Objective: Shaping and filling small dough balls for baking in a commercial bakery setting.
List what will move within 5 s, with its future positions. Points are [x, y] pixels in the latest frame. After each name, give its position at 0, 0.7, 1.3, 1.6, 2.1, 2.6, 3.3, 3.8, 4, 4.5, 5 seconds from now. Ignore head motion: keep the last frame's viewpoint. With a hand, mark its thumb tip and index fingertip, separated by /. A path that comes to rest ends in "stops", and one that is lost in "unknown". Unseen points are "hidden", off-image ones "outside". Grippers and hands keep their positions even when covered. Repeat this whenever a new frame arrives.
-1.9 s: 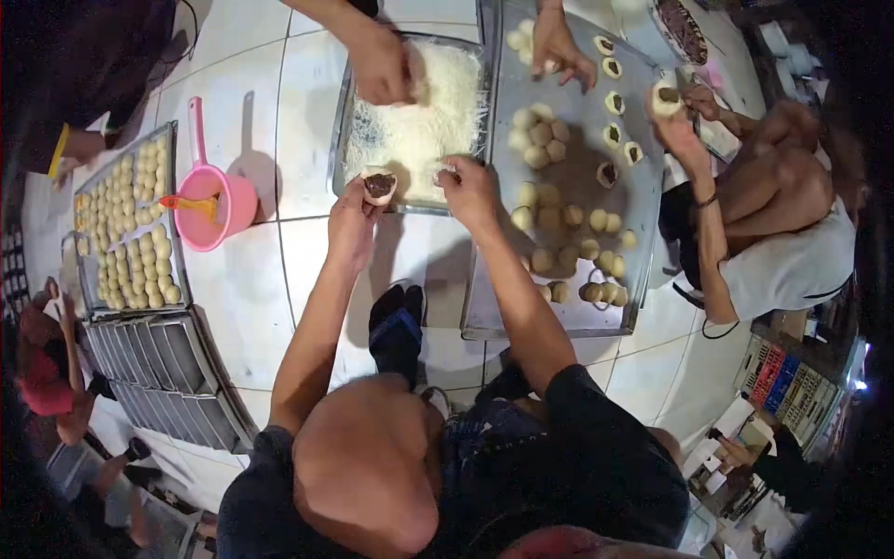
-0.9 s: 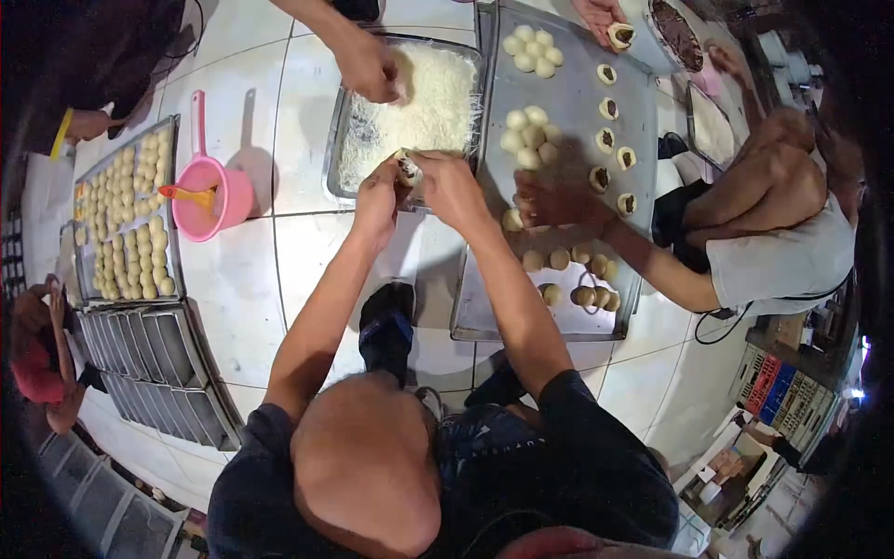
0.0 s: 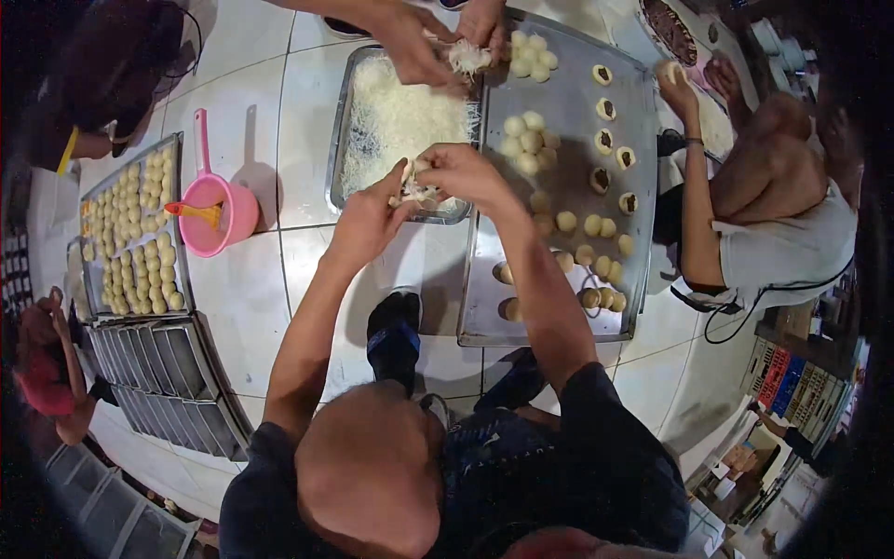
chocolate-filled dough ball: [416, 182] [394, 178] [409, 226] [407, 220] [410, 188] [403, 182] [453, 191] [454, 193] [452, 195] [450, 207] [546, 132]
left hand: [398, 208]/[401, 178] [391, 182]/[392, 164] [394, 211]/[411, 177] [397, 206]/[395, 174] [383, 190]/[376, 162] [391, 192]/[386, 161] [406, 195]/[410, 181] [431, 214]/[427, 191] [437, 215]/[431, 192] [401, 195]/[403, 188] [387, 197]/[390, 189]
right hand: [419, 182]/[413, 170] [412, 212]/[413, 182] [417, 221]/[421, 186] [412, 234]/[406, 214] [425, 203]/[431, 177] [419, 209]/[423, 183] [444, 209]/[441, 182] [451, 203]/[442, 182] [456, 195]/[440, 186] [445, 205]/[434, 192] [530, 139]/[529, 133]

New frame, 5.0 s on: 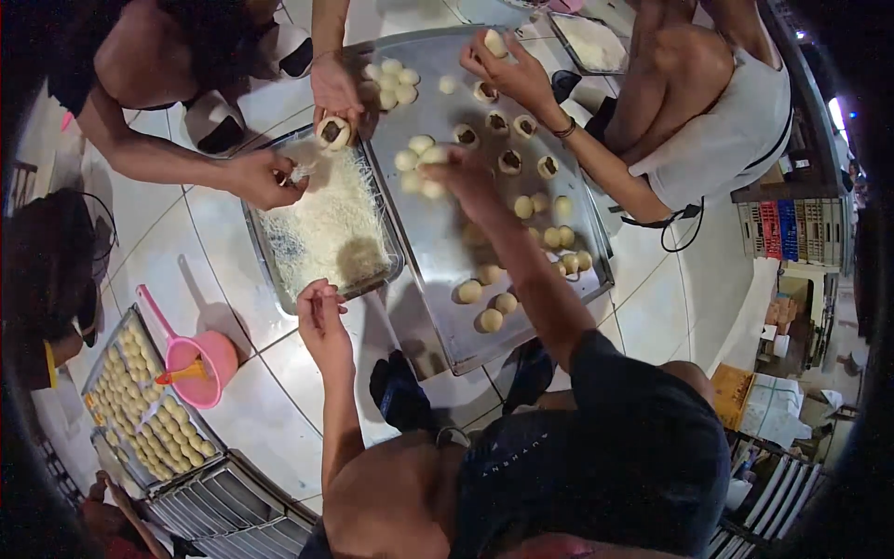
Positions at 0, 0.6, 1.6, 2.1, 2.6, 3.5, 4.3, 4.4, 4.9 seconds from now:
chocolate-filled dough ball: [434, 159] [453, 105] stops
chocolate-filled dough ball: [497, 123] hidden [374, 296] [306, 298] [311, 275] [342, 256] [347, 262] [338, 264] [337, 267]
left hand: [327, 293]/[327, 283] [309, 308]/[312, 299] [359, 294]/[376, 282] [293, 303]/[305, 286] [301, 273]/[312, 258] [325, 257]/[335, 251] [324, 270]/[316, 260] [321, 269]/[313, 258] [323, 251]/[319, 235]
right hand: [426, 170]/[424, 162] [474, 118]/[481, 120] [374, 268]/[372, 271] [354, 244]/[348, 229] [359, 237]/[354, 226] [348, 249]/[342, 227] [354, 273]/[342, 259] stops

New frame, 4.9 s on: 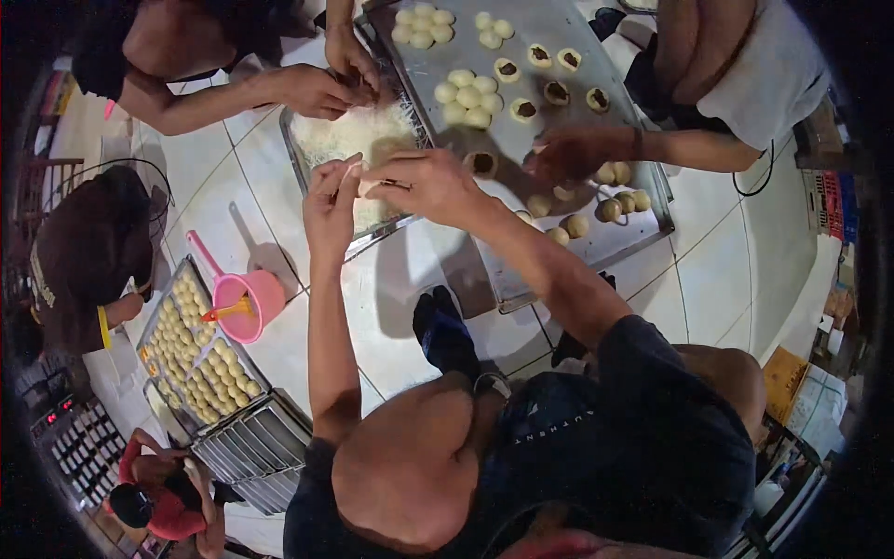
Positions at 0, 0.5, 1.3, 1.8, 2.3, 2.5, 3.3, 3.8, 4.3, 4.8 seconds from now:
chocolate-filled dough ball: [366, 184] [376, 173] [277, 57] [220, 155] [275, 261] [286, 220] [491, 210] [498, 213] stops
chocolate-filled dough ball: [481, 164] [481, 164] [481, 164] [481, 164] [481, 164] [481, 164] [481, 164] [481, 164] [439, 146] [374, 240]
left hand: [355, 173]/[354, 161] [359, 191]/[341, 167] [261, 89]/[266, 48] [184, 173]/[200, 126] [238, 247]/[260, 223] [245, 234]/[260, 223] [196, 168]/[229, 141] [108, 200]/[146, 154] [164, 272]/[199, 234] [336, 226]/[370, 221]
right hand: [382, 197]/[379, 177] [374, 193]/[367, 171] [318, 80]/[315, 27] [282, 180]/[264, 125] [305, 255]/[285, 224] [304, 224]/[291, 186] [480, 222]/[502, 200] [489, 183]/[497, 175] [459, 141]/[455, 130] [375, 215]/[366, 218]

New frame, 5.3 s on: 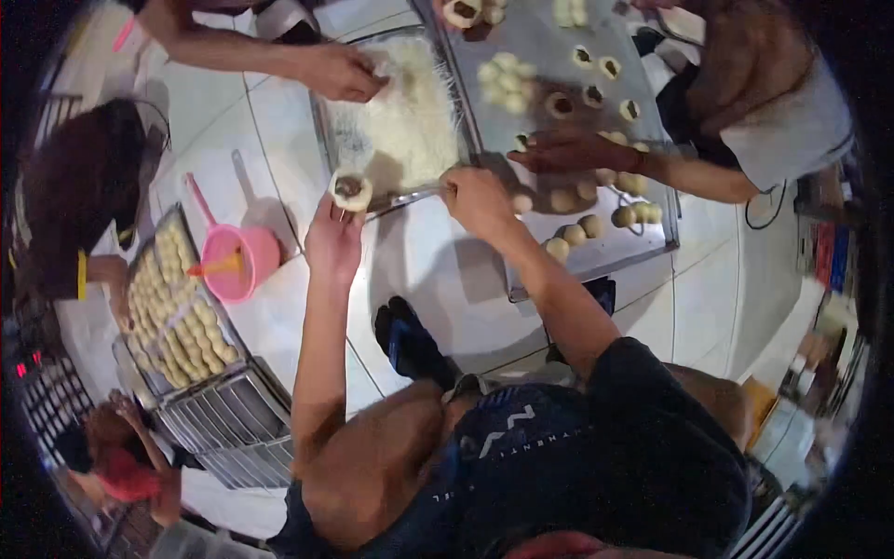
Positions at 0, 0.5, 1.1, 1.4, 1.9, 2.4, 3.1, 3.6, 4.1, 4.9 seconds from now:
chocolate-filled dough ball: [351, 189] [368, 188] [372, 176] [381, 170] [382, 169] [392, 165] [356, 184] [373, 186] [369, 196] [357, 190]
left hand: [327, 196]/[340, 183] [351, 193]/[358, 177] [355, 180]/[358, 162] [365, 173]/[371, 156] [371, 169]/[377, 152] [389, 184]/[381, 149] [356, 179]/[351, 160] [369, 189]/[359, 166] [373, 198]/[351, 166] [349, 198]/[349, 175]
right hand: [448, 193]/[449, 189] [429, 164]/[432, 155] [433, 157]/[432, 143] [420, 153]/[412, 144] [400, 163]/[388, 153] [397, 158]/[392, 147] [386, 205]/[372, 185] [396, 195]/[389, 180] [385, 202]/[377, 186] [385, 189]/[377, 164]

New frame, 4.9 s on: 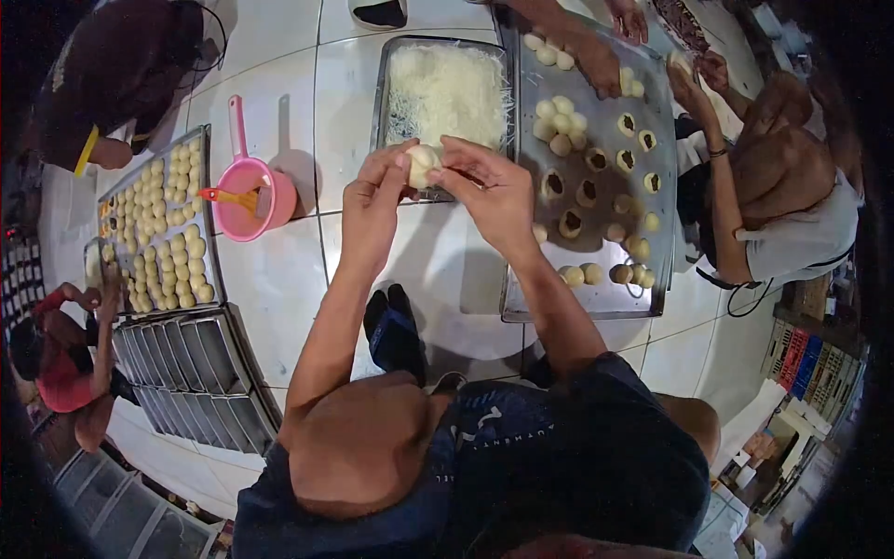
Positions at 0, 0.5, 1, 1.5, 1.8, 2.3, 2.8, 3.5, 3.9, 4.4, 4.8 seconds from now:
chocolate-filled dough ball: [422, 165] [418, 164] [459, 234] [557, 252] [547, 244] stops
chocolate-filled dough ball: [552, 184] [552, 184] [552, 184] [552, 184] [552, 184] [552, 184] [536, 178] [382, 177] [415, 152] [430, 162] [434, 155]
left hand: [406, 170]/[411, 151] [398, 176]/[403, 149] [431, 230]/[432, 242] [533, 246]/[548, 231] [518, 236]/[534, 219] [523, 250]/[538, 229] [481, 251]/[484, 230] [364, 180]/[378, 172] [405, 152]/[411, 145] [415, 160]/[424, 152] [418, 155]/[430, 145]
right hand: [445, 175]/[444, 150] [438, 180]/[439, 159] [447, 249]/[456, 219] [553, 252]/[554, 260] [542, 248]/[544, 249] [565, 233]/[572, 231] [547, 182]/[543, 181] [462, 161]/[472, 148] [471, 163]/[471, 148] [443, 165]/[440, 147] [443, 154]/[443, 139]

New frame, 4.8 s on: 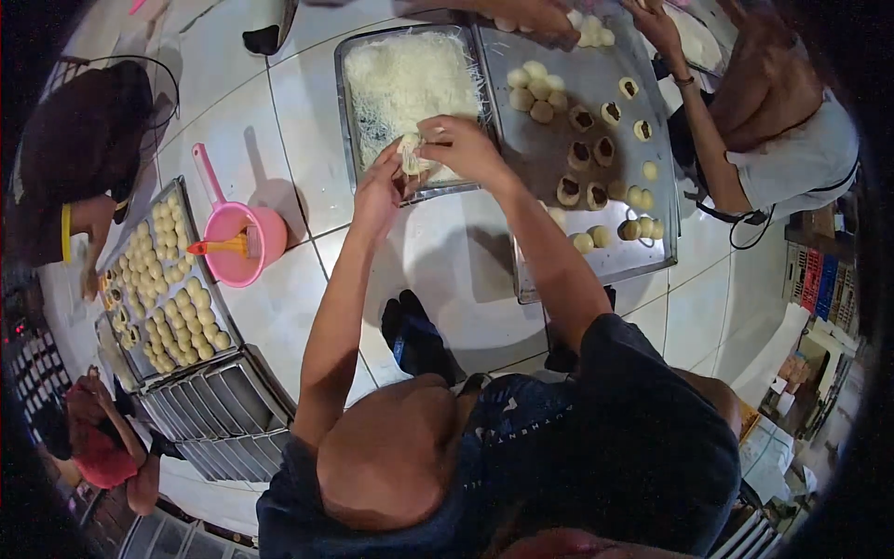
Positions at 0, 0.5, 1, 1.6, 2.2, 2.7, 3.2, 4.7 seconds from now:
chocolate-filled dough ball: [413, 152] [422, 159] [379, 159] [402, 172] [384, 161] [424, 158] [401, 166] [529, 234]
left hand: [397, 157]/[406, 142] [418, 173]/[409, 139] [383, 159]/[382, 139] [397, 178]/[387, 147] [372, 184]/[350, 147] [408, 166]/[409, 138] [393, 174]/[399, 153] [483, 219]/[484, 221]
right hand: [422, 150]/[419, 133] [441, 157]/[424, 144] [405, 184]/[397, 162] [420, 172]/[413, 155] [409, 163]/[404, 144] [454, 173]/[449, 150] [437, 195]/[434, 168] [532, 233]/[540, 239]

